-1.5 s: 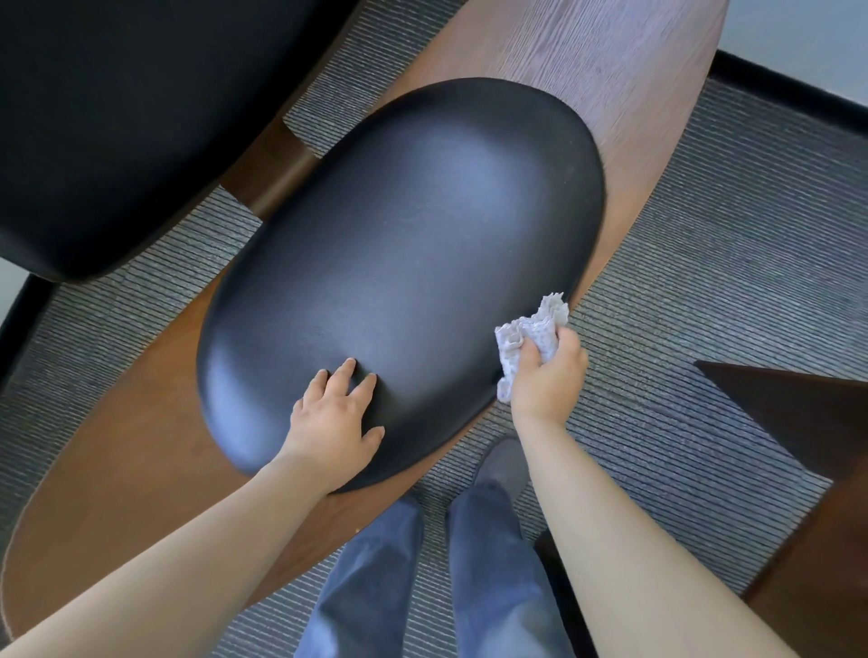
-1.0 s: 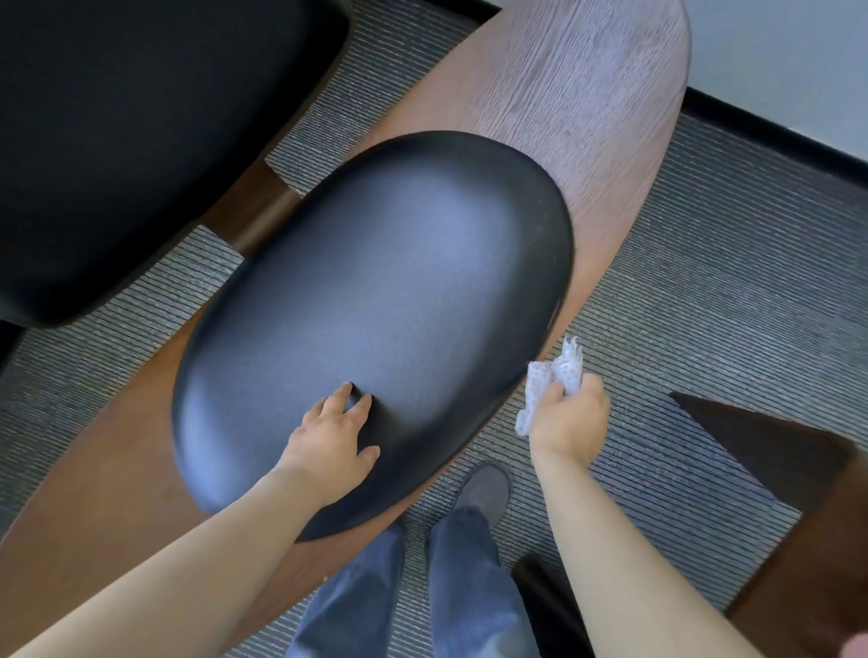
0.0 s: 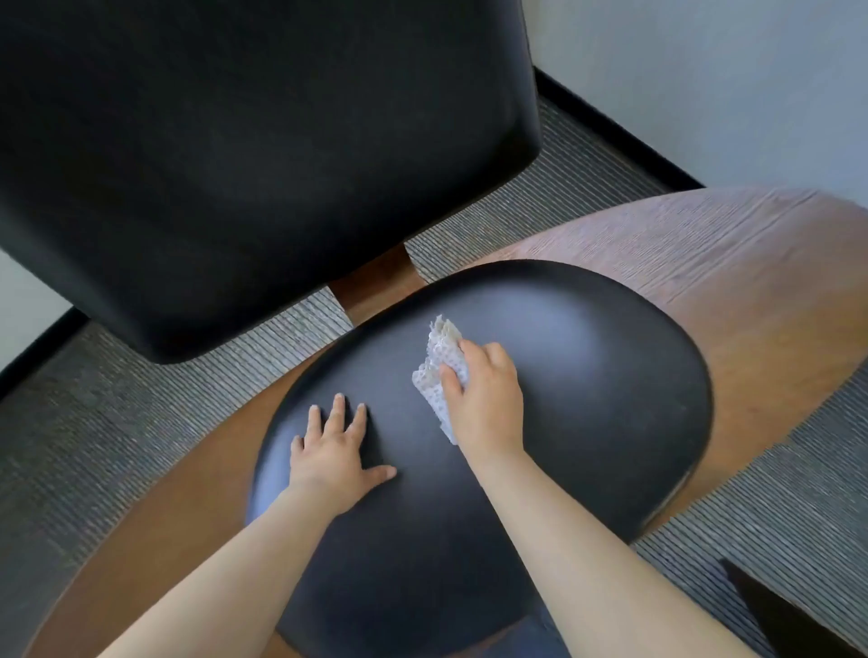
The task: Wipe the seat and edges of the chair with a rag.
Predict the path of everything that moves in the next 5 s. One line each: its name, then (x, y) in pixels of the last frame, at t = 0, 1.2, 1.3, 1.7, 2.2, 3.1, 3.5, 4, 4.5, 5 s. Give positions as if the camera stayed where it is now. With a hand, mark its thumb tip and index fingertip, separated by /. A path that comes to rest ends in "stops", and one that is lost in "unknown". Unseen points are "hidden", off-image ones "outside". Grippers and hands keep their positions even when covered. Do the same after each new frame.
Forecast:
light gray textured rag: (439, 372) (426, 335) (432, 336) (470, 349) (533, 380) (682, 492) (697, 486) (529, 350) (440, 291) (457, 300)
left hand: (395, 462)/(361, 394) (394, 456)/(354, 378) (394, 457)/(354, 379) (413, 462)/(369, 384) (459, 492)/(418, 407) (509, 523)/(477, 431) (548, 517)/(508, 423) (460, 457)/(415, 375) (438, 449)/(390, 362) (440, 448)/(392, 362)
right hand: (448, 365)/(457, 347) (420, 352)/(418, 317) (426, 354)/(424, 319) (462, 372)/(463, 334) (524, 408)/(528, 371) (680, 516)/(681, 491) (696, 501)/(705, 475) (527, 357)/(534, 324) (442, 312)/(439, 291) (442, 316)/(454, 277)

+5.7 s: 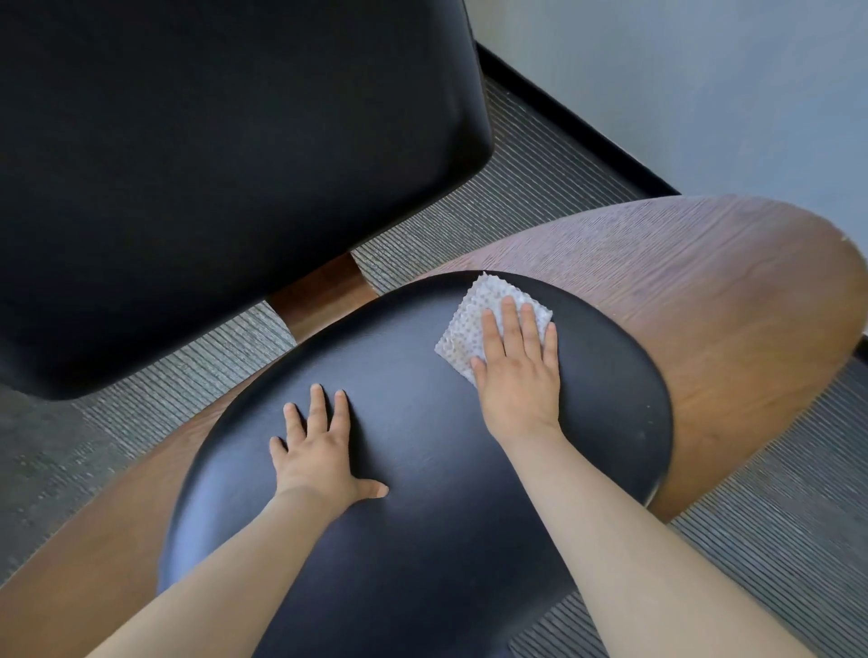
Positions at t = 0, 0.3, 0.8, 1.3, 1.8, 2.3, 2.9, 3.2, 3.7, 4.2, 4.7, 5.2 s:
light gray textured rag: (492, 327) (534, 345) (602, 409) (655, 558) (576, 394) (476, 277) (469, 280) (494, 279) (561, 302) (628, 350) (664, 470) (691, 477)
left hand: (388, 483)/(339, 386) (440, 492)/(411, 392) (464, 517)/(436, 410) (504, 556)/(467, 450) (458, 486)/(427, 412) (440, 462)/(388, 365) (439, 462)/(386, 365) (439, 461)/(386, 366) (439, 461)/(387, 364) (464, 463)/(428, 377) (510, 492)/(496, 399) (508, 489)/(482, 411)
right hand: (479, 353)/(494, 308) (521, 374)/(540, 328) (586, 447)/(613, 401) (642, 601)/(656, 573) (576, 427)/(590, 388) (488, 295)/(484, 266) (447, 293)/(451, 259) (471, 294)/(478, 260) (536, 321)/(548, 283) (597, 375)/(621, 333) (655, 490)/(665, 461) (689, 508)/(709, 468)

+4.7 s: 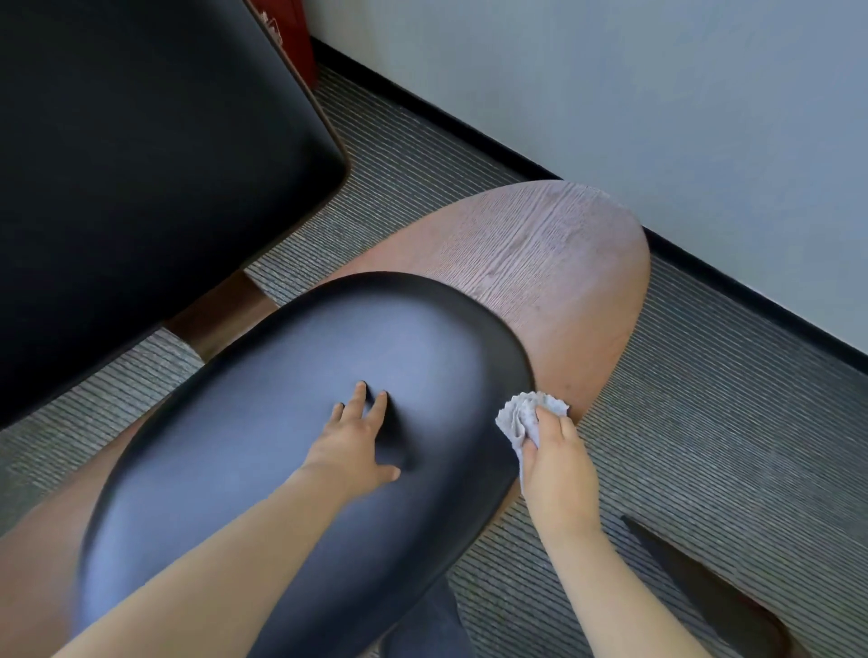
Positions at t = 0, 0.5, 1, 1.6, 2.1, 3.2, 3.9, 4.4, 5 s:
light gray textured rag: (530, 423) (532, 422) (414, 280) (314, 283) (344, 276) (442, 230) (542, 211) (519, 230) (444, 280)
left hand: (401, 466)/(384, 385) (392, 462)/(371, 398) (353, 414)/(306, 345) (353, 413)/(283, 339) (354, 412)/(283, 339) (355, 411)/(287, 338) (411, 378)/(375, 313) (422, 386)/(386, 324) (415, 399)/(375, 329)
right hand: (523, 442)/(531, 416) (532, 448)/(545, 412) (426, 292)/(429, 250) (318, 283)/(302, 260) (325, 272)/(325, 258) (426, 248)/(426, 212) (552, 223)/(560, 175) (541, 244)/(533, 202) (446, 275)/(429, 270)

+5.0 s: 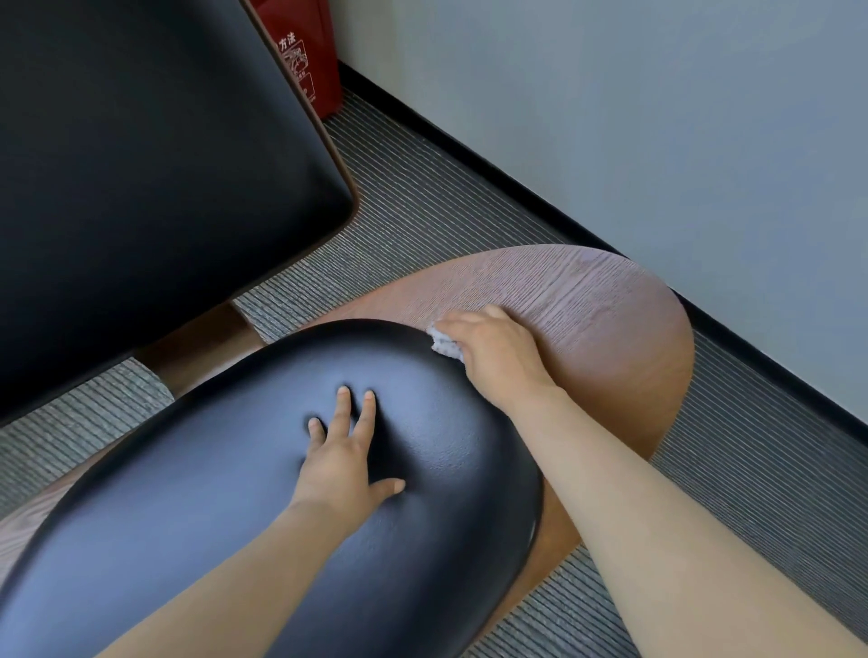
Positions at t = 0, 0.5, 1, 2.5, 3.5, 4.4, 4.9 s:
light gray textured rag: (450, 341) (531, 428) (525, 452) (552, 598) (406, 311) (459, 308) (607, 292)
left hand: (403, 473)/(367, 386) (405, 475)/(368, 385) (402, 474)/(369, 386) (399, 545)/(381, 462) (353, 494)/(311, 400) (353, 492)/(310, 399) (358, 483)/(320, 407)
right hand: (453, 335)/(435, 326) (541, 406)/(522, 393) (544, 445)/(517, 403) (580, 592)/(567, 552) (414, 330)/(401, 285) (457, 332)/(449, 297) (602, 338)/(597, 284)

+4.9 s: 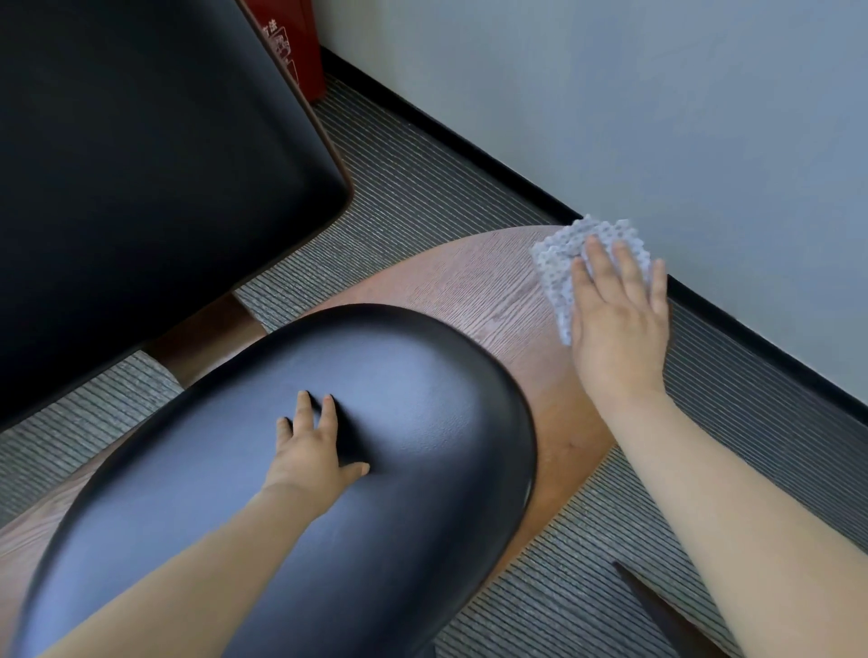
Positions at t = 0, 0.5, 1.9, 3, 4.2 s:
light gray textured rag: (590, 270) (517, 316) (553, 388) (521, 519) hidden
left hand: (366, 458)/(326, 390) (453, 481)/(391, 375) (462, 497)/(421, 407) (474, 532)/(445, 428) unknown
right hand: (587, 313)/(581, 263) (536, 339)/(521, 310) (560, 431)/(548, 380) (511, 576)/(521, 514) unknown

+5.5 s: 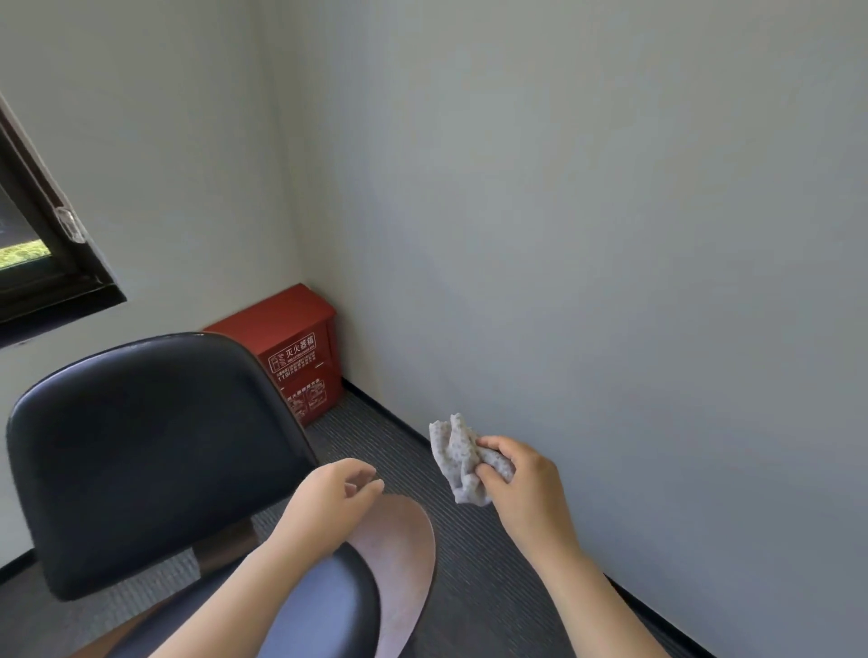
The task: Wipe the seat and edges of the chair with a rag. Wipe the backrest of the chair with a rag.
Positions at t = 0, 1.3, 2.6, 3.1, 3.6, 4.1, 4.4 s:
light gray textured rag: (464, 460) (368, 311) (241, 365) (187, 327) (195, 335) (217, 343) (231, 354)
left hand: (381, 479)/(380, 469) (353, 368)/(346, 373) (227, 363)/(227, 362) (197, 319)/(183, 323) (211, 329)/(204, 327) (231, 337)/(223, 334) (245, 347)/(239, 348)
right hand: (482, 464)/(471, 444) (376, 304)/(361, 304) (263, 329)/(253, 326) (237, 337)/(224, 337) (250, 332)/(239, 333) (258, 336)/(246, 338) (258, 339)/(247, 342)

